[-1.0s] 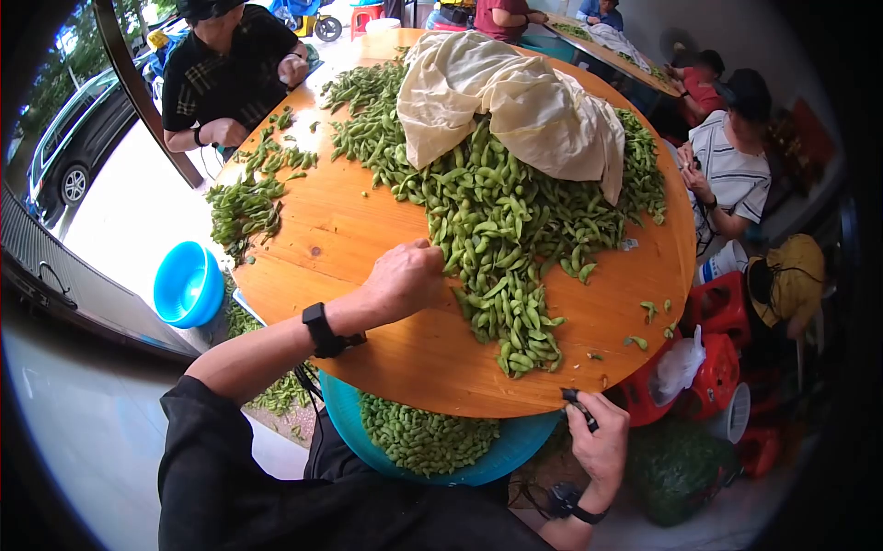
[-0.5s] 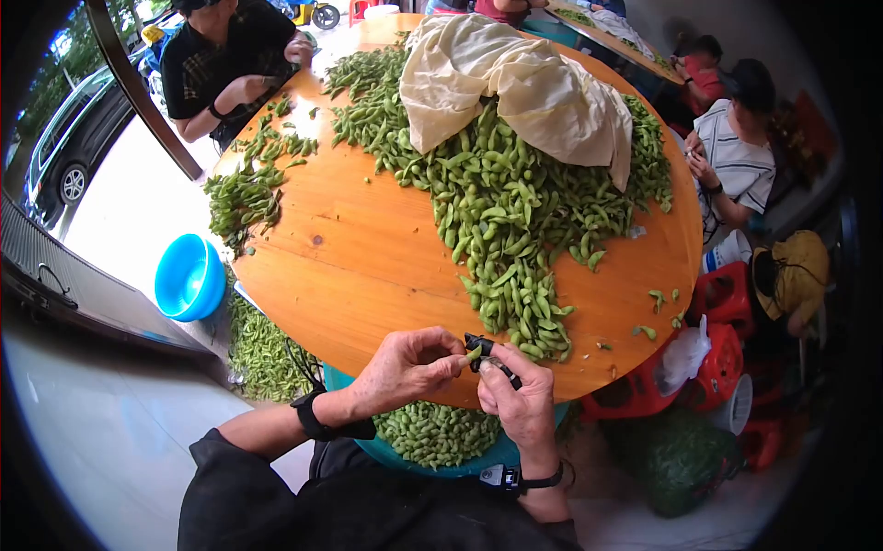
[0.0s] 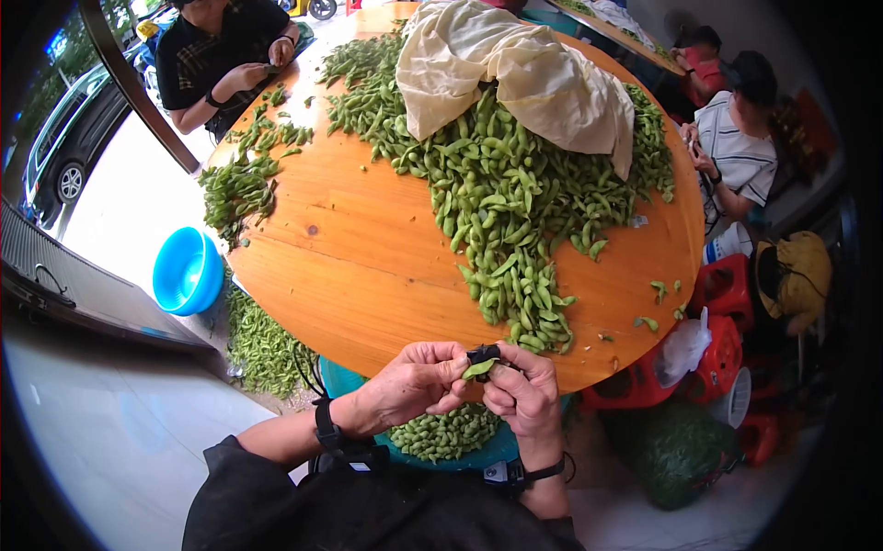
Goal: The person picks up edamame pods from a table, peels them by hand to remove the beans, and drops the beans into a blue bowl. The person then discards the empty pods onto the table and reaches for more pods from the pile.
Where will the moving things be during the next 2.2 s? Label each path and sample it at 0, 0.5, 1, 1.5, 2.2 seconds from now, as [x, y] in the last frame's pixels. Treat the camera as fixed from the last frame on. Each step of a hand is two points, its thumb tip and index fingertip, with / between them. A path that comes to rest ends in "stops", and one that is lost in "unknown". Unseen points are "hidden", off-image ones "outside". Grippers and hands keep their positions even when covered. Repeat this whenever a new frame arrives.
small black peeling tool: [490, 355] [495, 369] [486, 364] [493, 361] [567, 406]
green edamame pod: [479, 368] [483, 369] [473, 364] [476, 364] [545, 418]
left hand: [464, 358]/[463, 372] [474, 365]/[467, 380] [470, 359]/[474, 369] [466, 362]/[466, 373] [459, 416]/[476, 419]
right hand: [495, 369]/[484, 357] [487, 376]/[487, 365] [479, 370]/[486, 358] [489, 371]/[479, 359] [558, 420]/[559, 413]

